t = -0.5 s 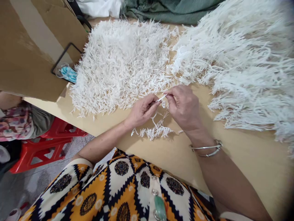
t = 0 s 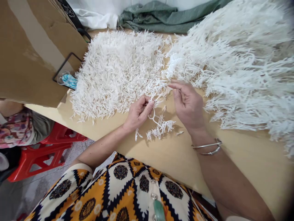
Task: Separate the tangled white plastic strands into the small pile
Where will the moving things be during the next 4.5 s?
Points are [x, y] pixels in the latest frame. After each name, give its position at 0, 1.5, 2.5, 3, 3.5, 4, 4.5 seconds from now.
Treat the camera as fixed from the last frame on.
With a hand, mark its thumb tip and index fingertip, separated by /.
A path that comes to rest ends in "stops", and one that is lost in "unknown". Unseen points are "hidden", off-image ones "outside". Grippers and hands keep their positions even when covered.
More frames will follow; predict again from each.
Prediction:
tangled white plastic strand bunch: [156, 122] [158, 120] [154, 118] [128, 111] [143, 109] [145, 112] [144, 113]
left hand: [154, 103]/[152, 107] [154, 99]/[150, 105] [145, 94]/[144, 100] [131, 85]/[137, 96] [130, 85]/[148, 93] [152, 101]/[147, 99] [153, 102]/[148, 99]
right hand: [176, 89]/[168, 87] [162, 96]/[161, 100] [179, 91]/[164, 94] [151, 112]/[153, 95] [162, 95]/[164, 98] [161, 100]/[163, 99] [157, 103]/[158, 101]

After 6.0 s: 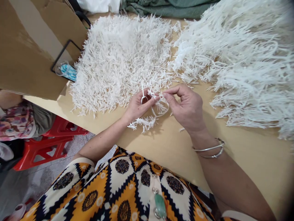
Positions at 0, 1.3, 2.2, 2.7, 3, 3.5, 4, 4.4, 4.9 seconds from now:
left hand: [163, 99]/[157, 98] [160, 99]/[156, 100] [161, 98]/[156, 99] [165, 103]/[160, 104] [162, 97]/[156, 100] [164, 101]/[159, 103] [164, 104]/[159, 105] [152, 90]/[154, 91] [158, 93]/[153, 93]
right hand: [165, 94]/[165, 96] [162, 97]/[163, 96] [165, 95]/[167, 97] [190, 80]/[193, 78] [164, 94]/[164, 93] [196, 75]/[187, 82] [177, 85]/[180, 92] [173, 87]/[173, 87] [162, 95]/[161, 94]

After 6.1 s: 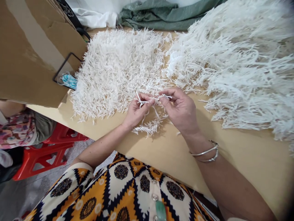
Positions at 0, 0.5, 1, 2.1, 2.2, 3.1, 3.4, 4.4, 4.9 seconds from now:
left hand: [154, 102]/[150, 103] [154, 99]/[150, 96] [149, 95]/[145, 97] [159, 105]/[158, 104] [159, 108]/[158, 106] [159, 106]/[156, 105] [159, 105]/[156, 105] [158, 106]/[156, 106] [156, 106]/[154, 106]
right hand: [160, 98]/[159, 94] [159, 100]/[160, 92] [158, 102]/[158, 104] [162, 95]/[164, 96] [172, 90]/[175, 93] [160, 102]/[164, 100] [160, 96]/[165, 99] [163, 103]/[165, 106] [176, 92]/[173, 85]

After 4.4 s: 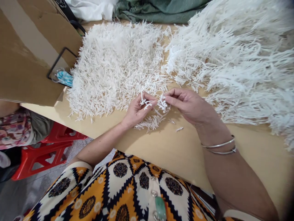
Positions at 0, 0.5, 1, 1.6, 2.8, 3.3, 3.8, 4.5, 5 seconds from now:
tangled white plastic strand bunch: [153, 111] [153, 112] [154, 112] [153, 113] [153, 111] [155, 116] [152, 113] [145, 107] [151, 103]
left hand: [157, 103]/[155, 103] [156, 102]/[153, 103] [158, 106]/[154, 105] [159, 104]/[154, 105] [155, 103]/[154, 102] [160, 110]/[157, 109] [146, 91]/[148, 95] [123, 82]/[140, 78] [130, 81]/[148, 82]
right hand: [162, 99]/[164, 102] [175, 88]/[173, 81] [163, 97]/[166, 102] [166, 102]/[170, 105] [165, 98]/[164, 99] [197, 79]/[188, 78] [182, 85]/[174, 84] [161, 95]/[158, 92] [175, 87]/[174, 86]

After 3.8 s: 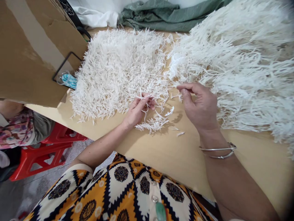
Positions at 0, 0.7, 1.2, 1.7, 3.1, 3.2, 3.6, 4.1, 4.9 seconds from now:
tangled white plastic strand bunch: [153, 117] [147, 111] [153, 107] [152, 107] [155, 103] [155, 103] [157, 103] [161, 106] [159, 105]
left hand: [148, 96]/[150, 99] [126, 86]/[142, 82] [132, 85]/[150, 87] [150, 99]/[158, 106] [162, 104]/[155, 107] [162, 104]/[154, 108] [163, 108]/[156, 109] [165, 111]/[159, 103] [164, 109]/[159, 105]
right hand: [183, 90]/[176, 89] [163, 99]/[160, 96] [177, 92]/[176, 92] [182, 89]/[185, 83] [170, 98]/[166, 98] [170, 98]/[166, 98] [181, 93]/[176, 93] [189, 87]/[183, 86] [167, 102]/[171, 101]

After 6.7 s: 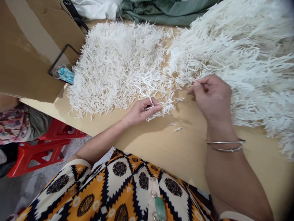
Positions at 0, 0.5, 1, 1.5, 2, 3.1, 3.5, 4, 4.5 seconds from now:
tangled white plastic strand bunch: [158, 103] [155, 99] [156, 100] [155, 98] [154, 99] [152, 97] [151, 98] [151, 99] [153, 107]
left hand: [162, 109]/[157, 112] [158, 101]/[156, 106] [160, 106]/[157, 109] [157, 100]/[153, 105] [157, 101]/[153, 107] [152, 96]/[150, 103] [153, 97]/[151, 102] [154, 98]/[153, 102] [160, 108]/[158, 110]
right hand: [191, 85]/[192, 87] [176, 94]/[169, 96] [176, 94]/[176, 96] [173, 94]/[169, 91] [176, 92]/[173, 96] [200, 82]/[194, 94] [170, 96]/[165, 102] [166, 100]/[160, 95] [195, 86]/[188, 91]

